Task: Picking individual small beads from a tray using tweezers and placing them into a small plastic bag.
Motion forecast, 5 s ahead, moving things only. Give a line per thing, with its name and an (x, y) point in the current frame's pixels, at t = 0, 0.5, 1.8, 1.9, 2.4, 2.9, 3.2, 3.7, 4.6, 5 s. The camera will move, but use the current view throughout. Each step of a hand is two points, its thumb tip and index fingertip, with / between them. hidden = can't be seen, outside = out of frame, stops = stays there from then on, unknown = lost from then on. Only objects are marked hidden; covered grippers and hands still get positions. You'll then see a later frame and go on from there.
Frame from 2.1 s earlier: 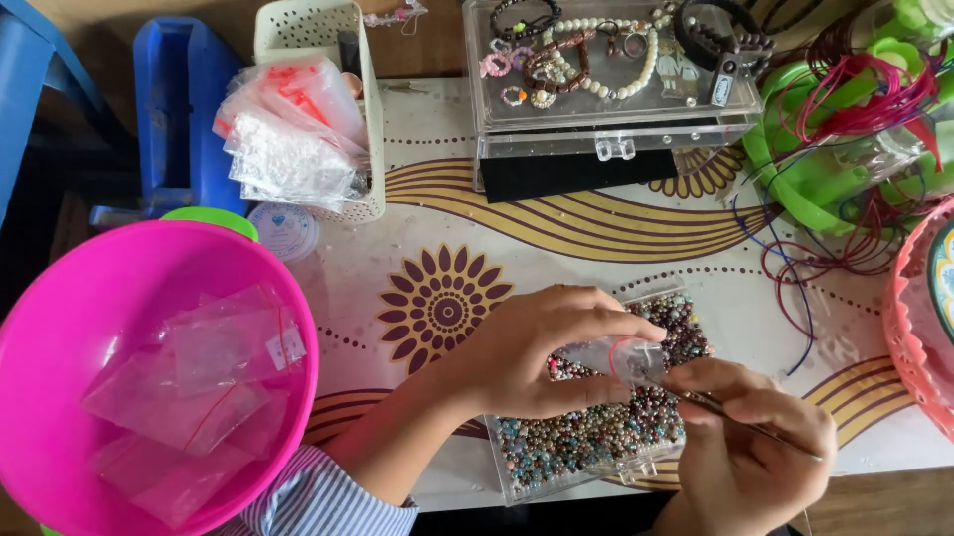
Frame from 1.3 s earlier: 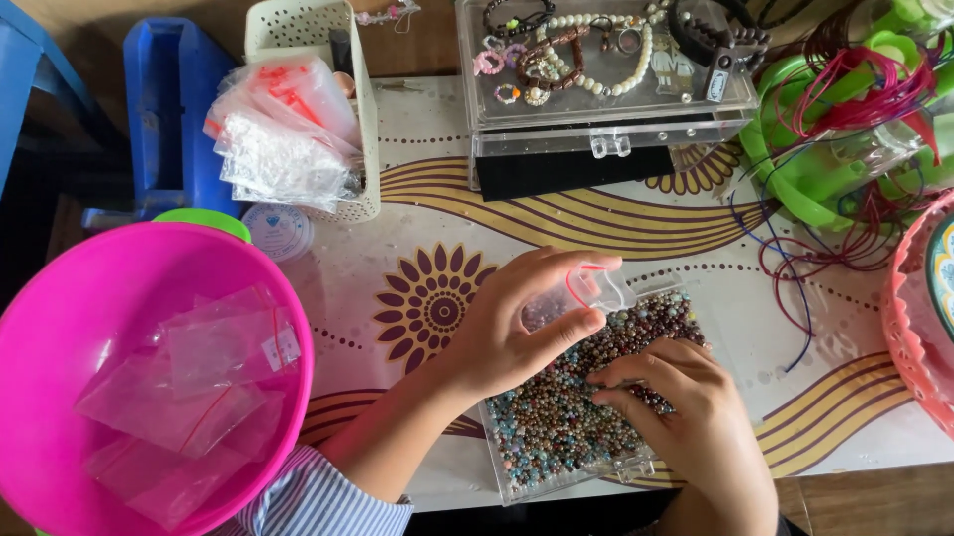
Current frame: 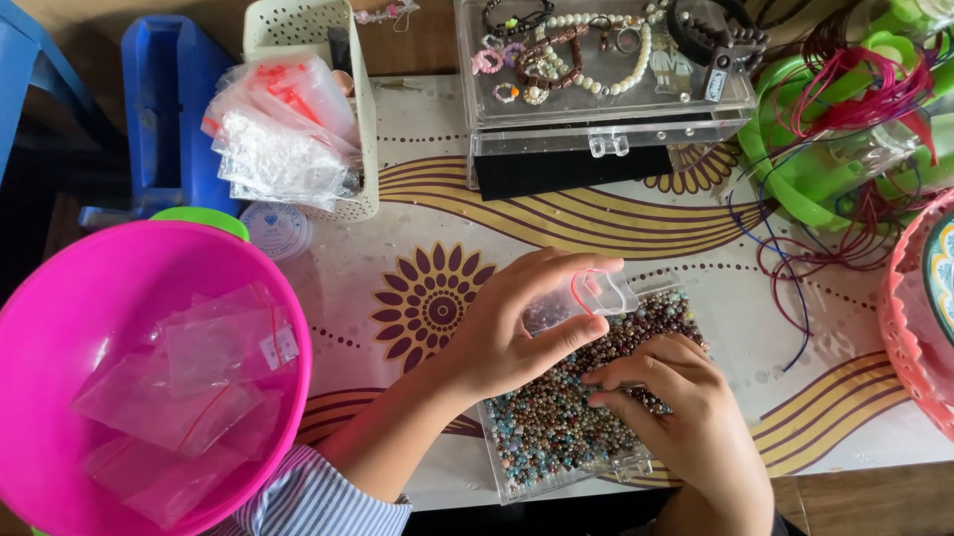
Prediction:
small clear zip bag with red seal: (581, 299) (605, 345) (594, 318) (601, 343) (580, 296) (572, 286) (574, 288) (589, 324) (564, 279) (568, 282)
metal tweezers: (629, 387) (751, 418) (726, 420) (734, 415) (623, 370) (606, 376) (610, 381) (738, 369) (608, 386) (595, 387)
left hand: (607, 325)/(618, 266) (615, 383)/(649, 324) (611, 352)/(633, 293) (613, 380)/(647, 322) (600, 320)/(622, 269) (588, 308)/(609, 259) (590, 311)/(609, 261) (601, 358)/(635, 299) (584, 301)/(602, 250) (587, 302)/(606, 254)
right hand: (592, 393)/(601, 384) (716, 411)/(771, 429) (710, 413)/(746, 428) (718, 383)/(736, 421) (600, 378)/(601, 358) (589, 389)/(584, 372) (591, 388)/(584, 380) (693, 358)/(764, 367) (582, 398)/(578, 381) (574, 394)/(563, 388)

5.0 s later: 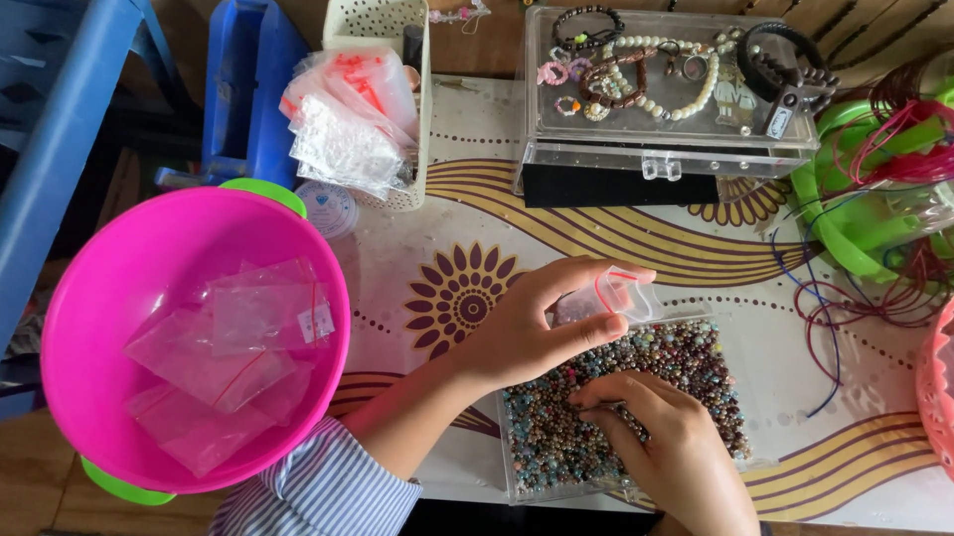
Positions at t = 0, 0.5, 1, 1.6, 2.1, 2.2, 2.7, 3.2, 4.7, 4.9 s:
small clear zip bag with red seal: (605, 299) (607, 305) (609, 310) (624, 347) (608, 305) (609, 306) (620, 336) (599, 287) (602, 303) (602, 305)
metal tweezers: (614, 405) (633, 411) (617, 408) (762, 430) (612, 404) (608, 406) (695, 444) (653, 411) (610, 425) (609, 426)
left hand: (624, 322)/(646, 277) (627, 331)/(648, 282) (629, 335)/(652, 288) (637, 385)/(675, 331) (631, 330)/(652, 281) (632, 331)/(653, 280) (634, 374)/(667, 319) (615, 304)/(637, 267) (628, 323)/(649, 282) (629, 324)/(650, 282)
right hand: (593, 409)/(583, 401) (605, 416)/(601, 408) (594, 415)/(587, 404) (723, 407)/(789, 434) (585, 405)/(582, 392) (586, 406)/(574, 398) (669, 443)/(697, 454) (609, 408)/(625, 402) (583, 418)/(576, 413) (580, 419)/(575, 419)

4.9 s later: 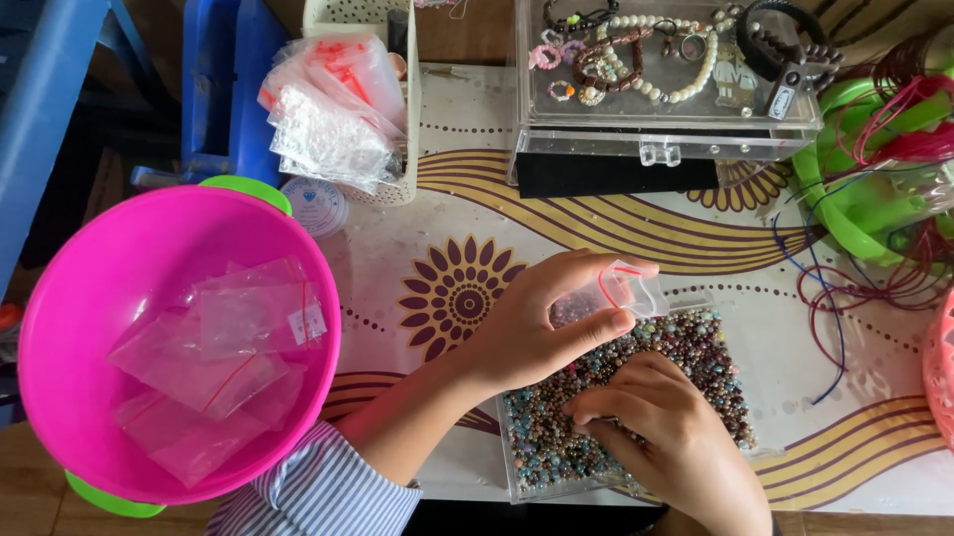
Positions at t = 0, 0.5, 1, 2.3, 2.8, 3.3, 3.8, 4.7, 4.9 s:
small clear zip bag with red seal: (602, 298) (603, 296) (605, 297) (612, 307) (612, 310) (618, 315) (615, 317) (615, 316) (624, 330)
metal tweezers: (611, 421) (620, 422) (618, 424) (647, 396) (651, 394) (692, 426) (699, 413) (639, 401) (705, 445)
left hand: (630, 317)/(651, 273) (630, 317)/(650, 273) (632, 316)/(649, 272) (638, 333)/(657, 281) (639, 336)/(661, 284) (641, 349)/(662, 294) (638, 346)/(663, 293) (641, 346)/(665, 293) (641, 366)/(672, 311)
right hand: (581, 416)/(577, 416) (595, 412)/(587, 412) (592, 418)/(583, 415) (621, 401)/(614, 388) (622, 401)/(619, 385) (667, 414)/(663, 419) (660, 409)/(671, 402) (617, 396)/(614, 388) (671, 445)/(692, 450)

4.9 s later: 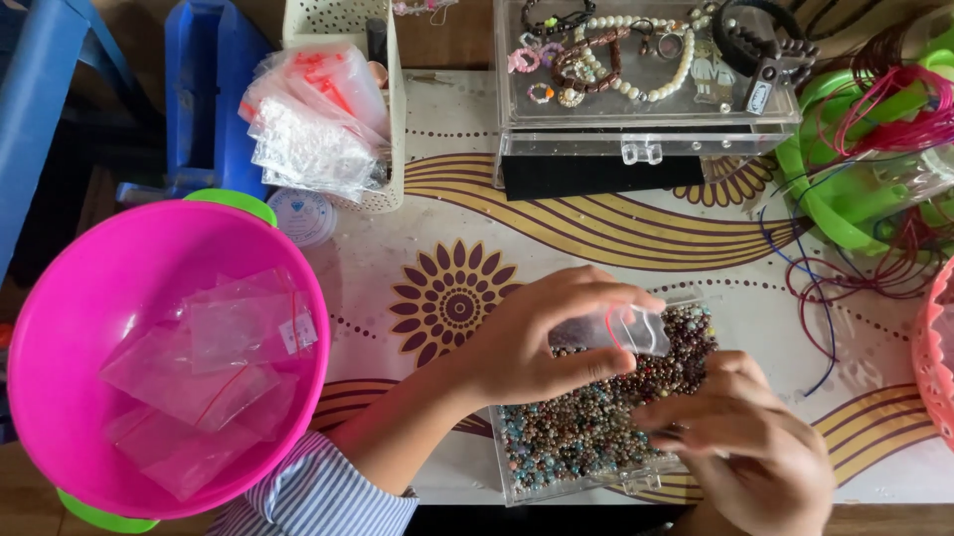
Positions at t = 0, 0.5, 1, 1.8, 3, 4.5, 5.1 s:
small clear zip bag with red seal: (610, 329) (590, 294) (591, 300) (621, 357) (597, 305) (592, 303) (616, 368)
metal tweezers: (695, 441) (658, 418) (615, 400) (748, 443) (609, 393) (603, 391) (725, 416)
left hand: (626, 365)/(657, 308) (613, 312)/(632, 266) (616, 320)/(635, 270) (631, 396)/(670, 342) (623, 327)/(638, 277) (619, 325)/(637, 273) (628, 409)/(667, 349)
right hand: (662, 442)/(682, 446) (621, 414)/(632, 414) (593, 393)/(586, 385) (708, 432)/(781, 461) (583, 395)/(586, 387) (587, 382)/(584, 385) (695, 401)/(751, 434)

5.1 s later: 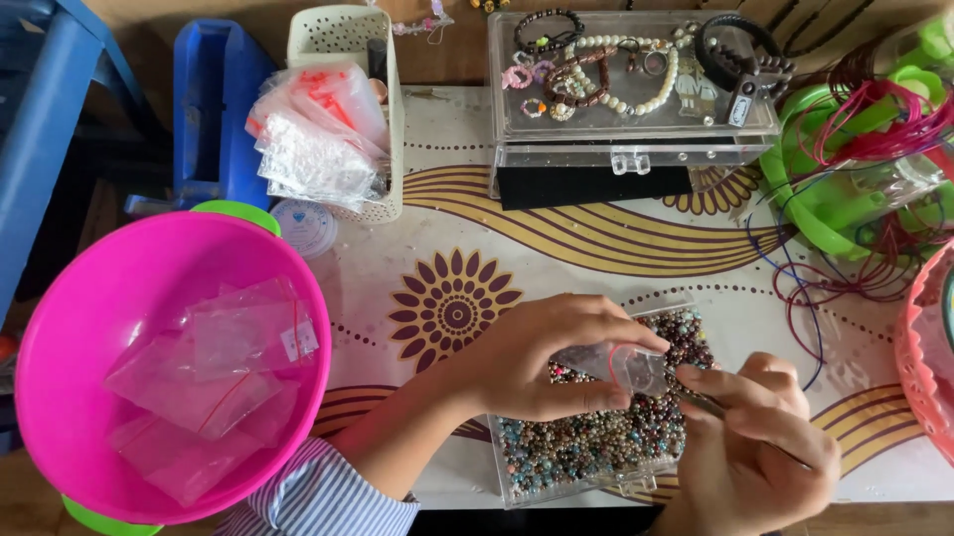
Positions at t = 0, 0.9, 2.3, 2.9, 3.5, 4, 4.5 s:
small clear zip bag with red seal: (613, 365) (595, 308) (589, 298) (587, 295) (615, 358) (585, 292) (589, 297)
metal tweezers: (718, 411) (601, 388) (685, 375) (621, 385) (755, 424) (661, 389) (620, 400)
left hand: (625, 404)/(661, 347) (622, 333)/(637, 282) (611, 319)/(629, 270) (611, 315)/(630, 265) (625, 399)/(667, 341) (608, 312)/(627, 262) (613, 317)/(630, 269)
right hand: (689, 397)/(743, 427) (584, 385)/(584, 388) (642, 373)/(669, 374) (584, 384)/(593, 379) (719, 410)/(784, 436) (614, 372)/(618, 378) (582, 408)/(589, 398)

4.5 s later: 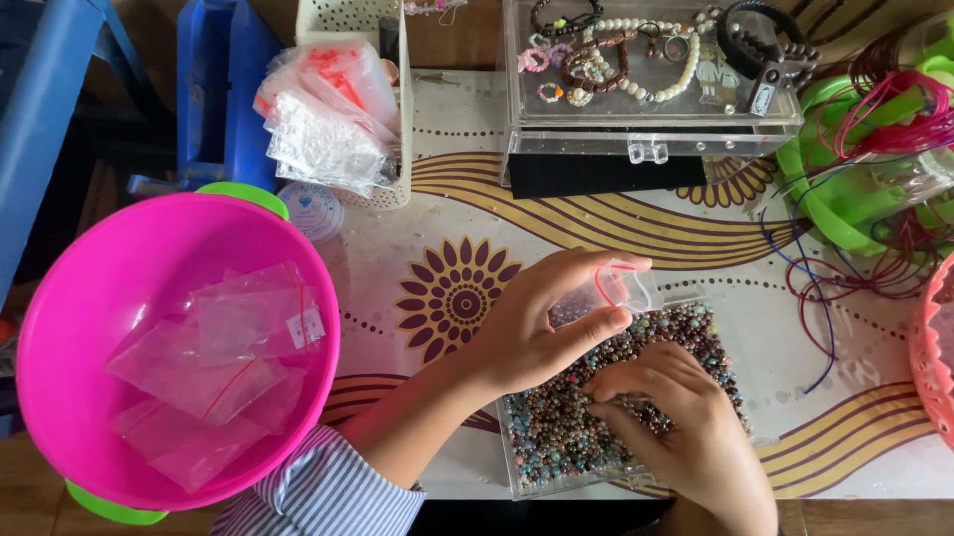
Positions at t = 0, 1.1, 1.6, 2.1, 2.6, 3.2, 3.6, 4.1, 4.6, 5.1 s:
small clear zip bag with red seal: (601, 293) (634, 354) (625, 328) (622, 318) (620, 317) (621, 315) (620, 316) (621, 320) (634, 362) (626, 331)
metal tweezers: (629, 398) (753, 402) (703, 418) (687, 398) (665, 371) (683, 382) (661, 419) (656, 416) (743, 427) (751, 425)
left hand: (626, 314)/(643, 265) (647, 398)/(683, 338) (643, 363)/(671, 309) (643, 349)/(663, 296) (643, 348)/(661, 295) (642, 346)/(659, 294) (641, 348)/(660, 296) (645, 353)/(665, 296) (648, 404)/(682, 346) (647, 367)/(669, 310)
right hand: (590, 406)/(598, 395) (711, 394)/(757, 409) (683, 426)/(676, 417) (668, 412)/(660, 399) (662, 382)/(646, 374) (673, 401)/(653, 381) (644, 427)/(626, 414) (638, 424)/(618, 422) (720, 427)/(745, 438) (716, 436)/(722, 424)

